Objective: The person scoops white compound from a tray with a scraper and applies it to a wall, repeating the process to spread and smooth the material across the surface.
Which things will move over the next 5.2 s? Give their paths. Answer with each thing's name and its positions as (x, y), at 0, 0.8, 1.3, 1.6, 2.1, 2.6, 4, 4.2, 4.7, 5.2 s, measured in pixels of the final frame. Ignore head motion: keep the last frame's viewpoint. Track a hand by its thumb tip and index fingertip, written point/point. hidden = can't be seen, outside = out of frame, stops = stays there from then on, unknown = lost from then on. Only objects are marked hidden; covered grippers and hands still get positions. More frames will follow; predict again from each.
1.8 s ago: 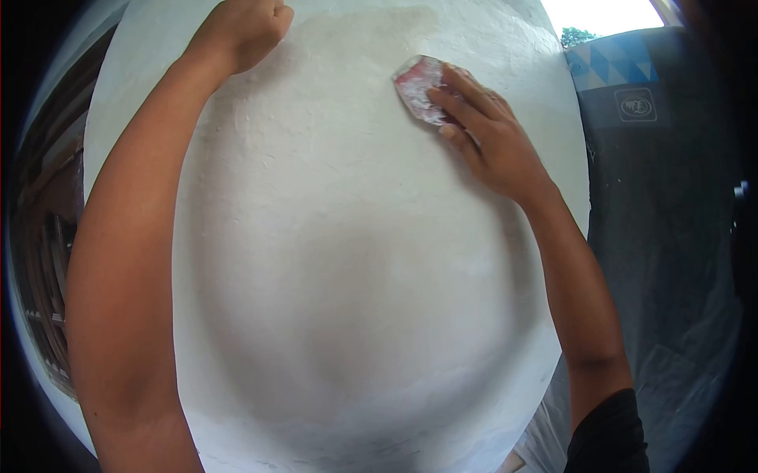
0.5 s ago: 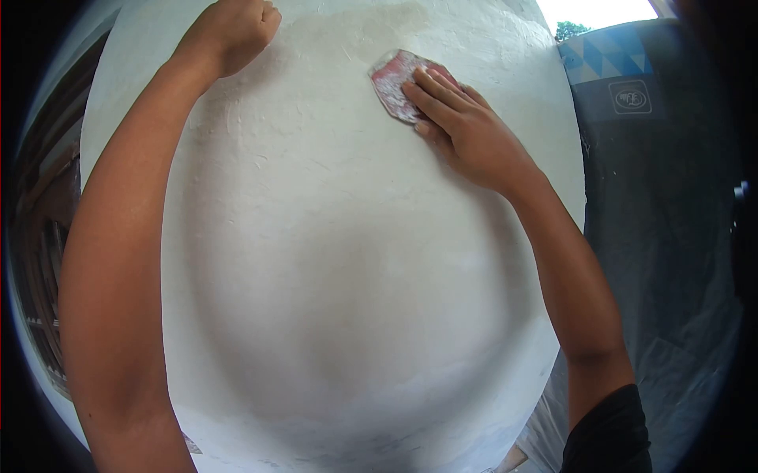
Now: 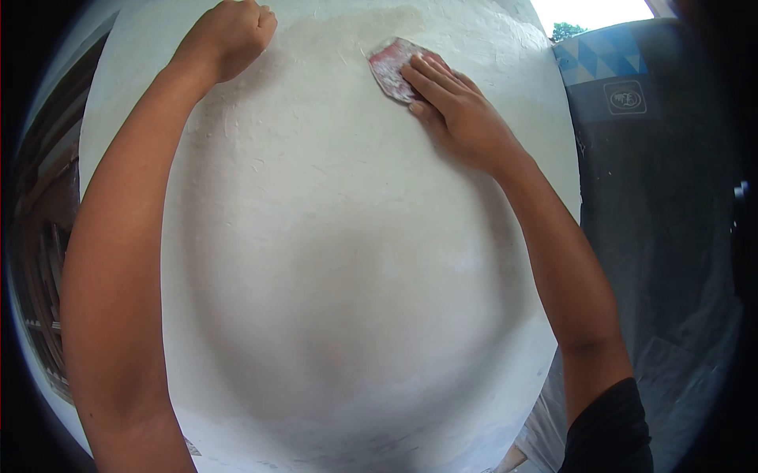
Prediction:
red plastic scraper: (400, 70) (413, 58) (416, 52) (375, 54) (388, 56) (395, 68) (426, 69) (426, 92) (440, 80) (426, 98)
left hand: (268, 14)/(253, 30) (259, 22)/(239, 47) (258, 21)/(238, 46) (259, 23)/(239, 48) (259, 24)/(239, 49) (257, 25)/(240, 50) (273, 12)/(248, 39) stops
right hand: (413, 102)/(407, 66) (426, 89)/(421, 54) (425, 87)/(421, 53) (386, 83)/(378, 52) (401, 86)/(391, 55) (411, 101)/(403, 68) (444, 105)/(435, 72) (439, 128)/(425, 100) (452, 121)/(446, 85) (438, 136)/(428, 103)

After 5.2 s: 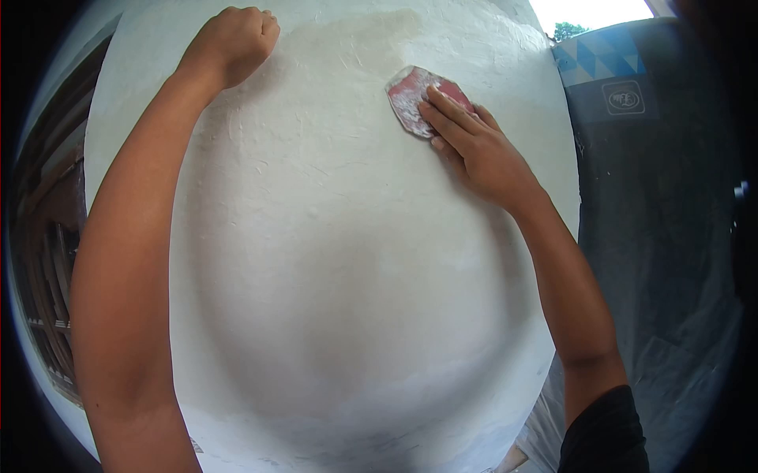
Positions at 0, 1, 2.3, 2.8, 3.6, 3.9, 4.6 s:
red plastic scraper: (420, 102) outside outside outside outside outside outside
left hand: (270, 19)/(249, 43) outside outside outside stops
right hand: (433, 139)/(423, 106) outside outside outside outside outside outside

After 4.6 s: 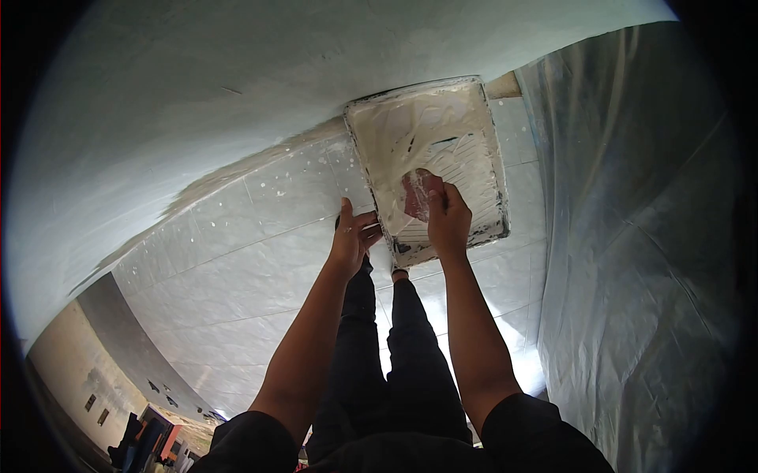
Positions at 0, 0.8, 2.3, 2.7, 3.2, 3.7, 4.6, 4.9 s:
red plastic scraper: (420, 194) (404, 204) (397, 204) (398, 222) (432, 200) (485, 161) (460, 155) (496, 148)
right hand: (432, 191)/(433, 185) (420, 198)/(421, 192) (410, 206)/(409, 198) (412, 221)/(411, 212) (449, 196)/(447, 193) (496, 160)/(494, 156) (462, 168)/(456, 153) (499, 153)/(501, 150)

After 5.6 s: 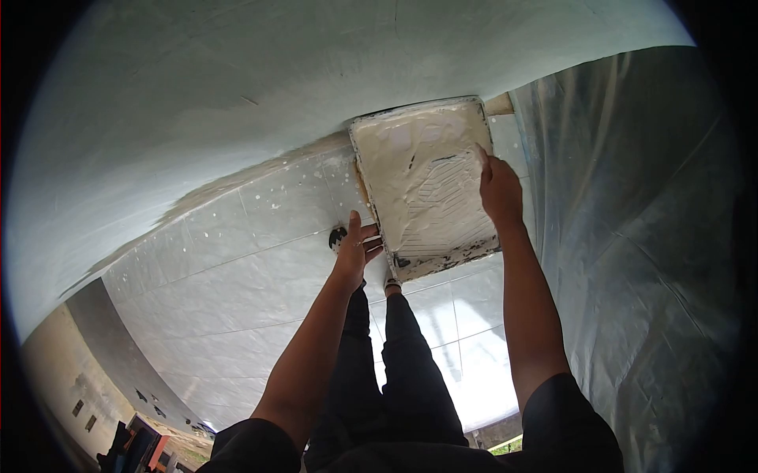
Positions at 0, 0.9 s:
red plastic scraper: (482, 160) (456, 201)
right hand: (486, 163)/(487, 164) (459, 216)/(456, 199)

